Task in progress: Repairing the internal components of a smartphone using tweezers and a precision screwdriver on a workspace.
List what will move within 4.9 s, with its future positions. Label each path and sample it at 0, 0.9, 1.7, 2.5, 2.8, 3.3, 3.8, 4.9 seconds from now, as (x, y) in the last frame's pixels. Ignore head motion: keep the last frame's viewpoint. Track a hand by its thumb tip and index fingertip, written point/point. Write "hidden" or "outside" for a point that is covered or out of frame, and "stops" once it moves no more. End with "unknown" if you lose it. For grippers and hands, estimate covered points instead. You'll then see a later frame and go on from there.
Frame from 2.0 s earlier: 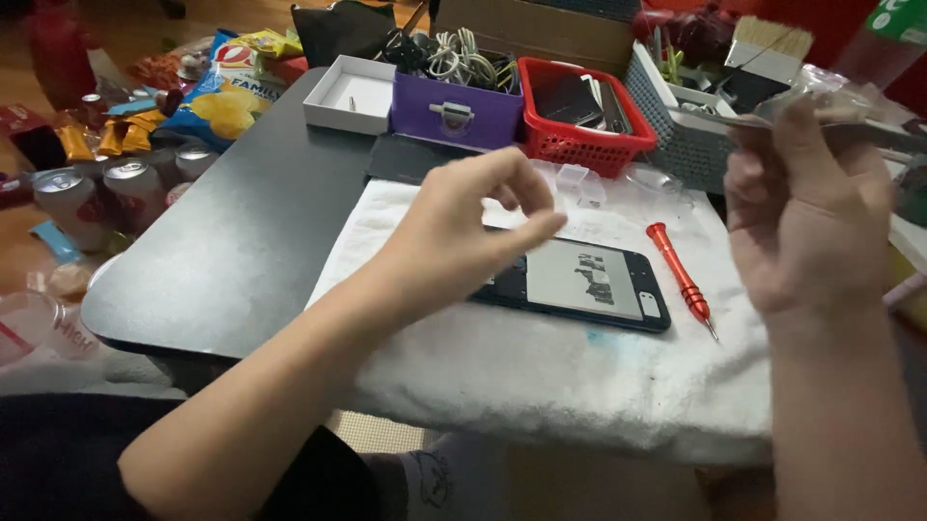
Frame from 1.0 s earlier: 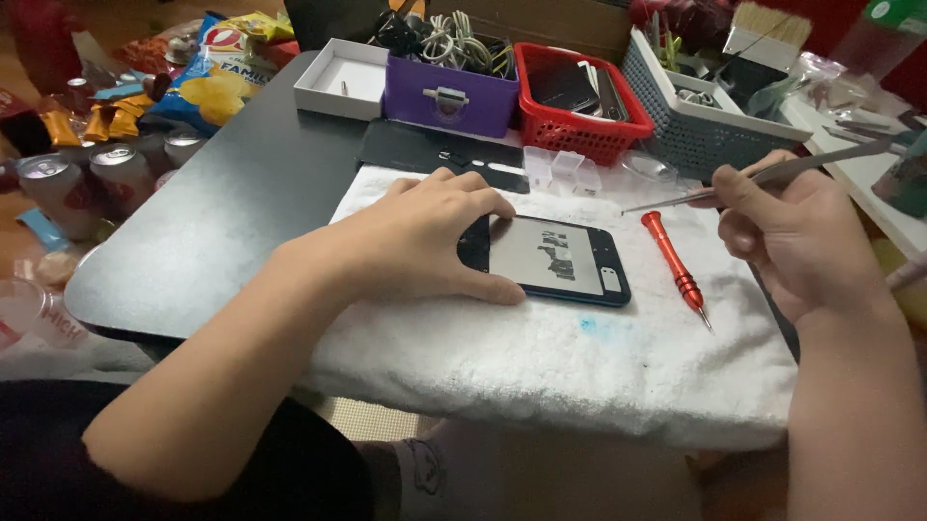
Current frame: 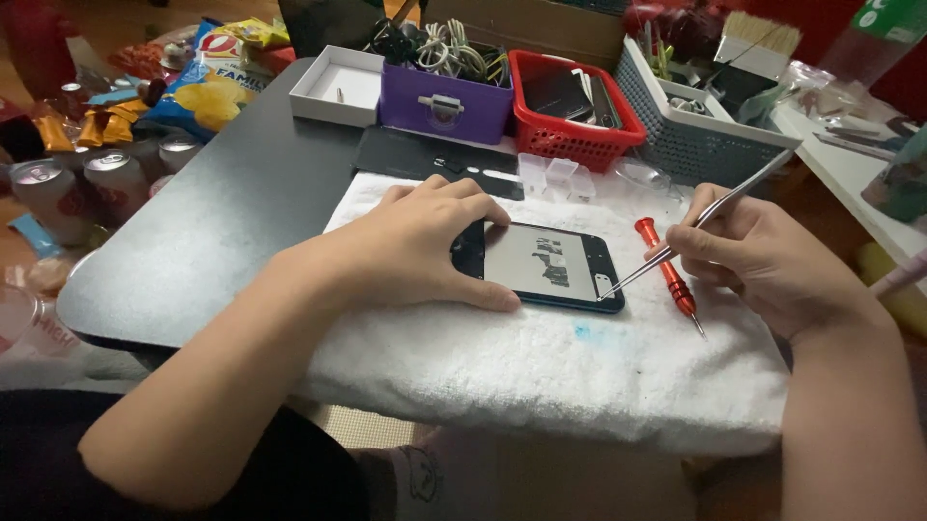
metal tweezers: (701, 221) (704, 222) (715, 213) (718, 210) (792, 166) (822, 91) (792, 129) (790, 116)
right hand: (667, 232)/(697, 242) (671, 232)/(693, 243) (678, 224)/(695, 240) (672, 226)/(696, 241) (738, 162)/(744, 165) (793, 80)/(792, 68) (799, 115)/(793, 109) (774, 120)/(772, 104)

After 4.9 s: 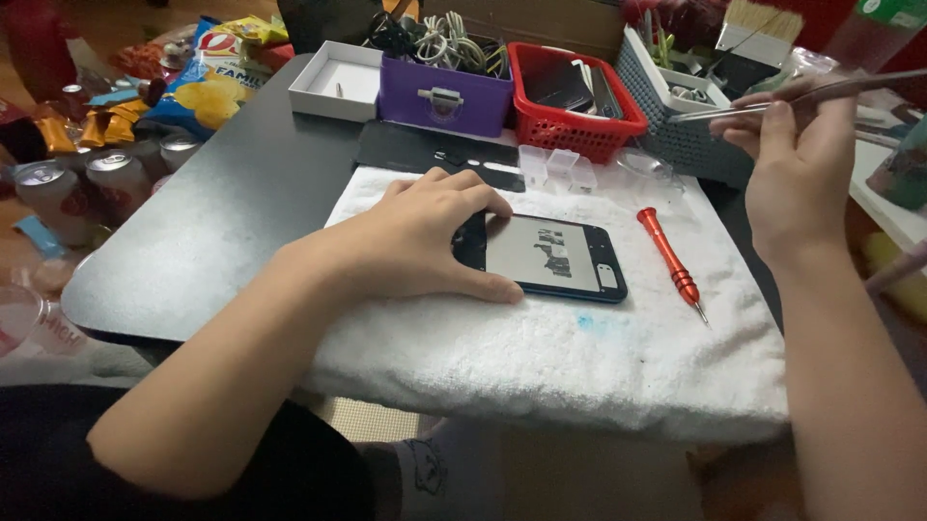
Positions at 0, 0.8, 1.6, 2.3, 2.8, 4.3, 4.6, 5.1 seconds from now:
metal tweezers: (794, 100) (769, 106) (768, 95) (755, 101) (771, 113) (698, 219) stops
right hand: (777, 104)/(775, 88) (737, 118)/(857, 56) (722, 120)/(849, 61) (704, 125)/(796, 43) (766, 117)/(802, 105) (690, 232)/(694, 188) (688, 236)/(692, 181) (684, 233)/(686, 192)

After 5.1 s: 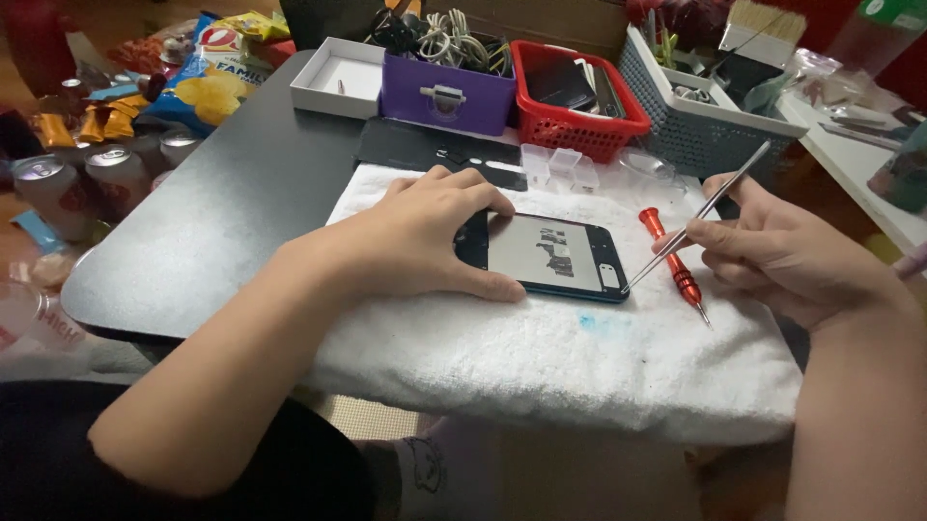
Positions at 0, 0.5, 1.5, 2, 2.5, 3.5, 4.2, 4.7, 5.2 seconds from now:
metal tweezers: (698, 219) (698, 219) (698, 217) (698, 217) (701, 215) (705, 211) (703, 213) (736, 185) (767, 100)
right hand: (685, 233)/(687, 192) (687, 237)/(685, 189) (688, 236)/(694, 185) (687, 233)/(689, 180) (689, 232)/(700, 184) (693, 224)/(689, 156) (689, 227)/(707, 167) (714, 205)/(717, 166) (748, 109)/(806, 48)

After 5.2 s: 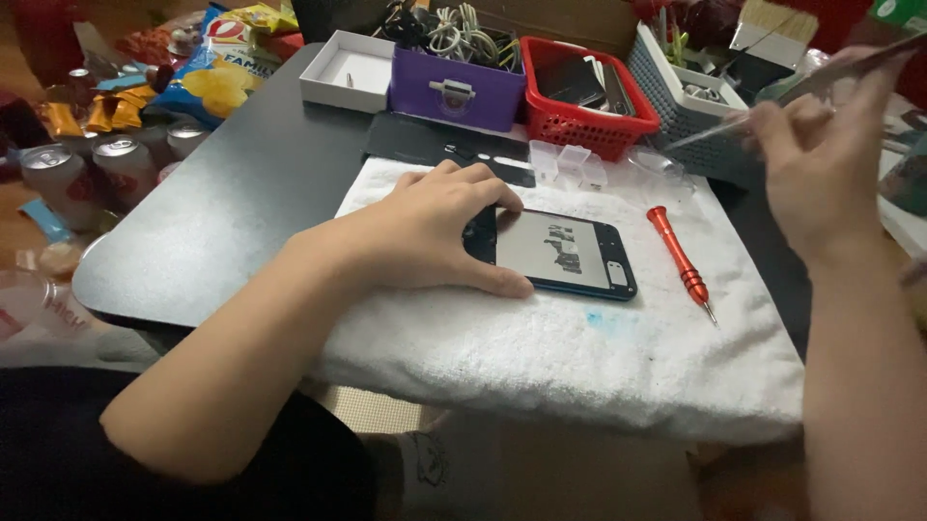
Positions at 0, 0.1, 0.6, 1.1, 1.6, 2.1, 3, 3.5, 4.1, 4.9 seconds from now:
metal tweezers: (782, 98) (785, 99) (776, 100) (788, 108) (783, 108) (775, 107) (767, 105) (797, 123) (718, 209) (629, 187)
left hand: (528, 294)/(512, 235) (527, 294)/(513, 232) (528, 294)/(515, 228) (529, 293)/(513, 235) (527, 295)/(513, 231) (526, 296)/(513, 230) (524, 296)/(514, 226) (528, 295)/(515, 231) (528, 295)/(513, 231) (455, 289)/(456, 199)
right hand: (763, 108)/(824, 46) (742, 116)/(829, 36) (733, 116)/(863, 53) (734, 113)/(764, 102) (741, 115)/(760, 101) (722, 124)/(742, 107) (713, 127)/(734, 109) (795, 117)/(804, 107) (711, 208)/(706, 208) (605, 182)/(604, 184)

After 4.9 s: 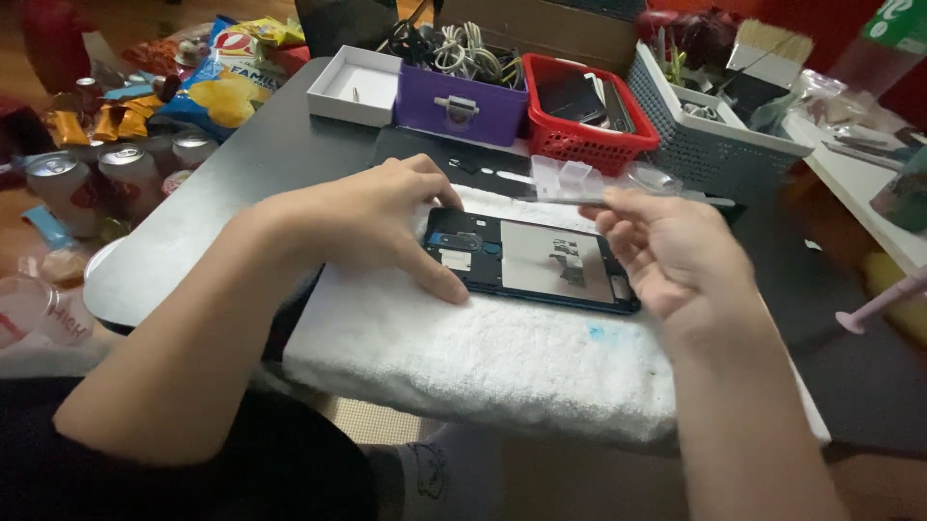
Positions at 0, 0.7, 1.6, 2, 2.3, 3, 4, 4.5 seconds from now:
metal tweezers: (630, 203) (618, 214) (632, 195) (644, 185) (817, 84) (767, 128) (765, 99) (611, 294)
left hand: (460, 301)/(460, 213) (462, 302)/(462, 219) (461, 298)/(459, 218) (461, 299)/(461, 216) (464, 303)/(464, 215) (478, 307)/(479, 219) stops
right hand: (607, 198)/(605, 199) (588, 208)/(587, 212) (599, 193)/(606, 190) (612, 185)/(615, 182) (810, 77)/(821, 71) (746, 130)/(742, 128) (730, 100)/(737, 98) (559, 274)/(542, 269)

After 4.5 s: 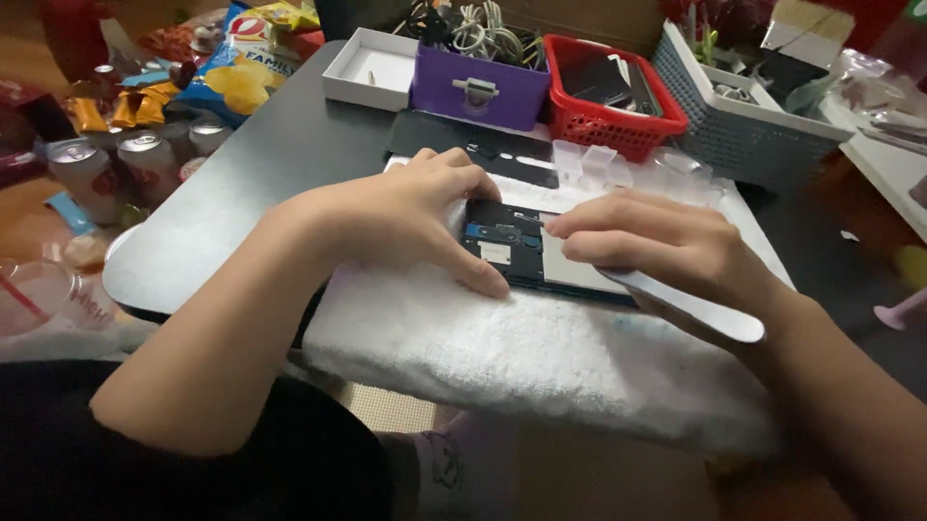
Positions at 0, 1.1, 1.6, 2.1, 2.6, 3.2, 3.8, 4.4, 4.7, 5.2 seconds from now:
metal tweezers: (645, 285) (758, 150) (671, 151) (701, 150) (724, 138) (718, 138) (721, 144) (724, 150) (729, 149) (670, 155)
left hand: (502, 295)/(498, 208) (504, 273)/(500, 201) (512, 234)/(505, 198) (508, 205)/(498, 216) (531, 119)/(525, 156) (531, 97)/(544, 140) (533, 101)/(544, 130) (535, 108)/(544, 133) (502, 118)/(487, 152) (465, 185)/(466, 212)
right hand: (588, 263)/(570, 258) (636, 166)/(643, 156) (602, 162)/(606, 169) (652, 139)/(659, 146) (702, 120)/(697, 121) (703, 129)/(700, 134) (690, 126)/(694, 145) (690, 124)/(681, 142) (688, 123)/(685, 135) (603, 162)/(621, 160)

